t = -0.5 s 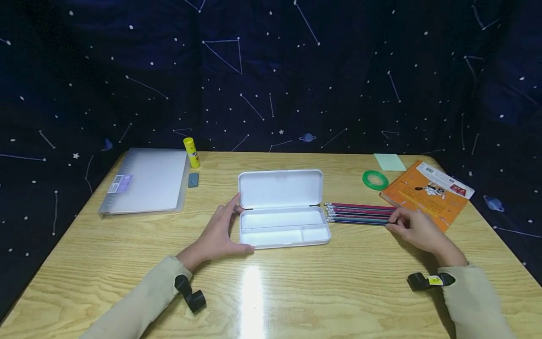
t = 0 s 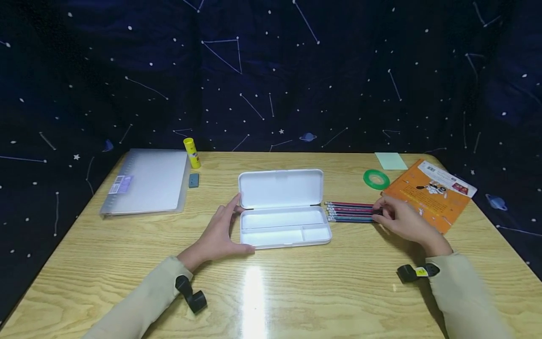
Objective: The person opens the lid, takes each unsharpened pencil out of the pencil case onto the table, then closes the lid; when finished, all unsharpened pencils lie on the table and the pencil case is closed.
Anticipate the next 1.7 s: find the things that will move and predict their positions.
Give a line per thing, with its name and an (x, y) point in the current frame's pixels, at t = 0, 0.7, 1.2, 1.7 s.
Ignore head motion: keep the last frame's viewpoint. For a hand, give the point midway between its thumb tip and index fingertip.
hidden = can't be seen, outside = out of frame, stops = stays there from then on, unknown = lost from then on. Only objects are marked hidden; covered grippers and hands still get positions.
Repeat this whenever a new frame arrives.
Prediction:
right hand: (378, 213) (331, 183) (332, 190) (327, 219)

